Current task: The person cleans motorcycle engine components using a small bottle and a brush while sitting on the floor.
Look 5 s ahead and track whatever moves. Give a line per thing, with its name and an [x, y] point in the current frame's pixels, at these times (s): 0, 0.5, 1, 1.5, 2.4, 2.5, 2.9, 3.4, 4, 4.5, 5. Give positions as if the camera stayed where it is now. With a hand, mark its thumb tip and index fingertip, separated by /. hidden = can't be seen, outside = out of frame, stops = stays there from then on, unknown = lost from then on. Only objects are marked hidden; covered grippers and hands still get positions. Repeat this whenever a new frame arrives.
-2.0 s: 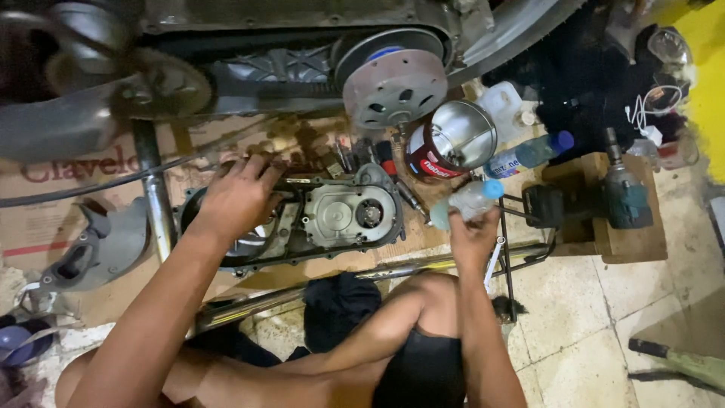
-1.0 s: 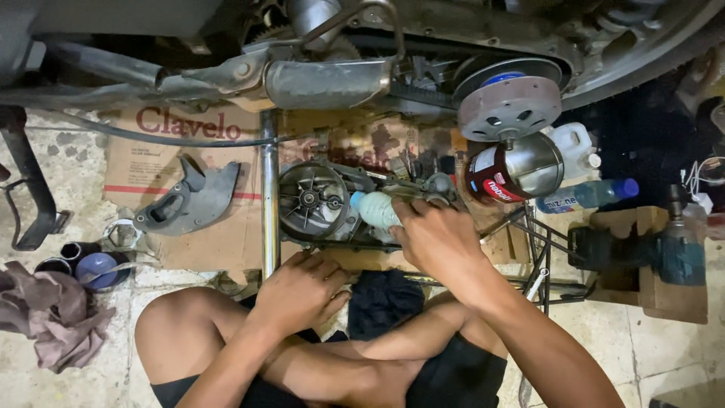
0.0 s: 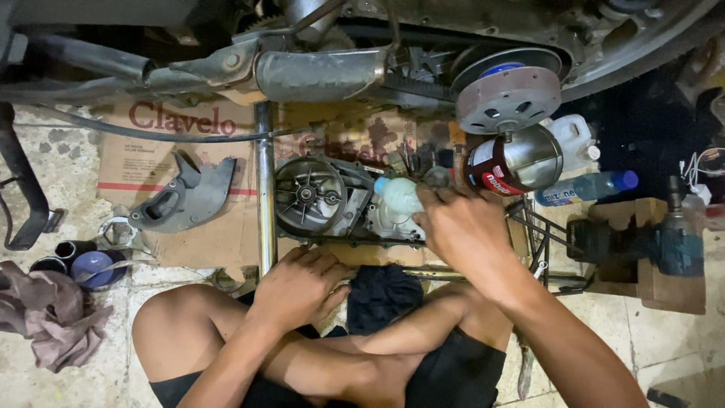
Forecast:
small clear bottle with light blue cap: [402, 195] [457, 221] [414, 232] [416, 249] [497, 210] [496, 216] [506, 245] [485, 256] [380, 230] [349, 207] [352, 226]
left hand: [346, 287]/[342, 274] [347, 288]/[343, 274] [347, 287]/[341, 275] [346, 321]/[308, 317] [340, 303]/[317, 303] [342, 303]/[317, 302] [343, 301]/[322, 300] [345, 300]/[322, 301] [341, 304]/[310, 305] [343, 302]/[311, 303] [347, 299]/[312, 301]
right hand: [423, 223]/[421, 201] [474, 247]/[481, 240] [440, 257]/[432, 240] [465, 280]/[433, 241] [527, 243]/[517, 206] [531, 254]/[523, 260] [538, 271]/[537, 290] [518, 280]/[510, 271] [407, 245]/[393, 216] [374, 229]/[366, 197] [383, 243]/[362, 210]

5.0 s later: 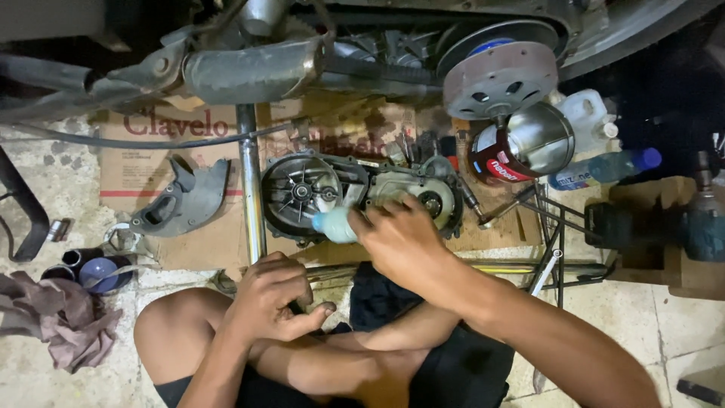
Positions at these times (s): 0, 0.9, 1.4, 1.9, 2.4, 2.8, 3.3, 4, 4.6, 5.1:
small clear bottle with light blue cap: [341, 224] [450, 222] [495, 228] [470, 221] [480, 233] [473, 241] [489, 217] [459, 227] [435, 252] [391, 208]
left hand: [331, 302]/[296, 305] [328, 304]/[299, 307] [332, 300]/[307, 307] [340, 292]/[313, 300] [338, 294]/[312, 300] [337, 296]/[312, 300] [340, 292]/[315, 300] [337, 297]/[311, 302] stops
right hand: [374, 240]/[350, 207] [465, 279]/[473, 227] [512, 248]/[534, 262] [493, 242]/[495, 214] [499, 262]/[503, 229] [478, 277]/[497, 232] [509, 238]/[514, 211] [483, 251]/[484, 224] [461, 269]/[457, 240] [419, 229]/[413, 204]

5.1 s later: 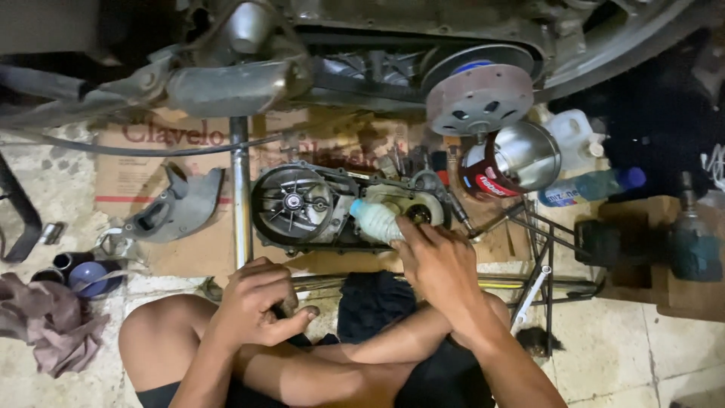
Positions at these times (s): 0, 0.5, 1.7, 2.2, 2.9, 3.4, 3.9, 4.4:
small clear bottle with light blue cap: [377, 220] [323, 243] [498, 214] stops
small brush with yellow and orange handle: [387, 167] [387, 167] [387, 167] [387, 167] [379, 150] [424, 174] [415, 224] [406, 242]
right hand: [402, 240]/[397, 216] [344, 258]/[339, 230] [493, 229]/[500, 235] [450, 180]/[451, 174] [368, 138]/[378, 133] [415, 169]/[414, 171] [440, 245]/[422, 204] [396, 241]/[403, 228]

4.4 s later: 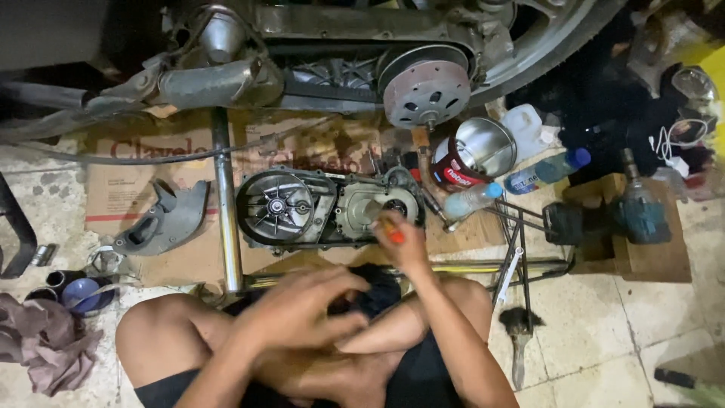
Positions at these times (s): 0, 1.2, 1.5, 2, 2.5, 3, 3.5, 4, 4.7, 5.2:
small brush with yellow and orange handle: [387, 227] [373, 225] [375, 227] [381, 208] [371, 221] [374, 213] [382, 202] [362, 208] [391, 213] [392, 214]
right hand: [378, 225]/[383, 214] [366, 216]/[368, 210] [388, 219]/[380, 210] [368, 212]/[368, 210] [355, 221]/[358, 219] [363, 204]/[365, 203] [367, 188]/[370, 191] [352, 198]/[359, 200] [368, 219]/[373, 215] [376, 217]/[379, 213]

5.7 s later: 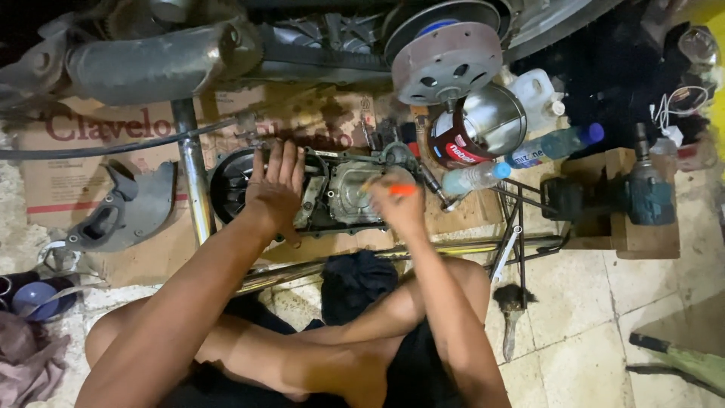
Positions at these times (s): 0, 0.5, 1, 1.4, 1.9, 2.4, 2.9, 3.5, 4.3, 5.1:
small brush with yellow and orange handle: [385, 188] [394, 204] [384, 219] [379, 212] [385, 209] [413, 225] [422, 215] [414, 191] [385, 208] [403, 219]
left hand: [299, 216]/[303, 153] [299, 229]/[302, 152] [297, 227]/[304, 153] [289, 201]/[309, 151] [285, 205]/[306, 154] [295, 227]/[301, 153] [299, 238]/[303, 153] [287, 225]/[301, 154] [285, 206]/[303, 154] [289, 206]/[305, 149]
right hand: [372, 187]/[374, 187] [377, 208]/[387, 208] [372, 225]/[379, 219] [375, 214]/[380, 207] [378, 218]/[379, 208] [400, 230]/[400, 221] [400, 216]/[408, 220] [388, 207]/[401, 213] [367, 223]/[366, 218] [386, 224]/[385, 219]

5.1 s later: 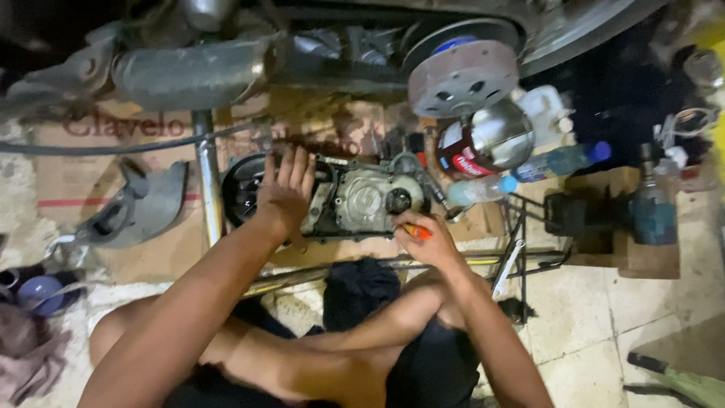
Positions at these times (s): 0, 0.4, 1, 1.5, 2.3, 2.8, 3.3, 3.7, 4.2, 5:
small brush with yellow and orange handle: [410, 229] [390, 228] [411, 201] [429, 189] [425, 200] [396, 196] [394, 176] [368, 191] [375, 168] [376, 184]
left hand: [300, 210]/[318, 156] [299, 228]/[316, 160] [291, 249]/[314, 159] [301, 206]/[321, 160] [307, 225]/[318, 161] [308, 238]/[318, 153] [308, 240]/[320, 152] [309, 237]/[319, 151] [310, 238]/[319, 149] [305, 221]/[322, 153]
right hand: [394, 233]/[392, 227] [375, 227]/[379, 234] [399, 201]/[405, 188] [411, 198]/[415, 202] [413, 201]/[417, 191] [384, 194]/[391, 190] [382, 179]/[385, 186] [356, 182]/[362, 177] [368, 169]/[362, 178] [368, 189]/[366, 178]

